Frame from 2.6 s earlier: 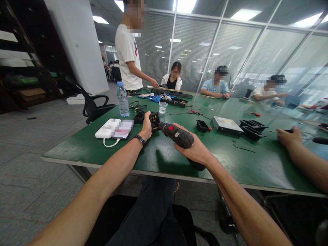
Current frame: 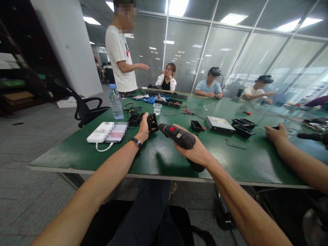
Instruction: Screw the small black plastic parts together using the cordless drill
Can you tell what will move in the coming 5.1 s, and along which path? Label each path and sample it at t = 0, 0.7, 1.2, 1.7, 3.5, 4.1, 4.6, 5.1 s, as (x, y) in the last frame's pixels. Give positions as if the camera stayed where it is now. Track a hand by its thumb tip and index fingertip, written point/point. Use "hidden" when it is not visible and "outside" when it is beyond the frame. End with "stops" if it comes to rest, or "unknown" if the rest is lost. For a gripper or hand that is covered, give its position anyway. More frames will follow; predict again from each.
black cordless drill: (180, 137) (188, 136) (195, 138) (196, 139) (184, 128) (183, 121) (194, 118) (191, 120)
black plastic housing with brass contacts: (152, 123) (153, 123) (159, 127) (160, 127) (152, 124) stops
left hand: (147, 113)/(153, 118) (147, 111)/(156, 115) (155, 114)/(164, 121) (156, 113)/(164, 121) (144, 113)/(152, 119) (145, 114)/(153, 120) (147, 114)/(154, 120) (148, 112)/(151, 118)
right hand: (177, 147)/(172, 126) (182, 147)/(179, 127) (187, 149)/(198, 155) (188, 149)/(191, 148) (176, 134)/(179, 118) (176, 127)/(178, 111) (185, 122)/(184, 125) (181, 125)/(179, 128)

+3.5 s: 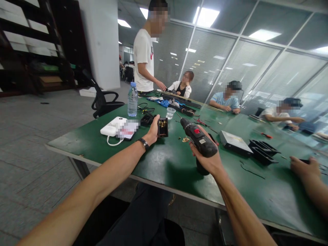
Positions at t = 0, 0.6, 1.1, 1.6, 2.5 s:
black cordless drill: (199, 139) (197, 131) (211, 130) stops
right hand: (189, 144)/(194, 127) (189, 135)/(194, 120) (200, 133)/(199, 136) (196, 135)/(192, 138) (197, 134)/(193, 136)

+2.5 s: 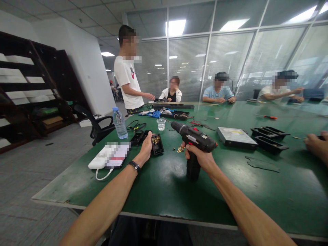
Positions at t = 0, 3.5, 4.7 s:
black cordless drill: (195, 139) (195, 140) (188, 140)
black plastic housing with brass contacts: (157, 144) (160, 150) (162, 136)
left hand: (151, 130)/(156, 137) (168, 151)/(153, 141) (163, 144)/(158, 126)
right hand: (184, 145)/(182, 148) (189, 145)/(188, 151) (179, 142)/(178, 139)

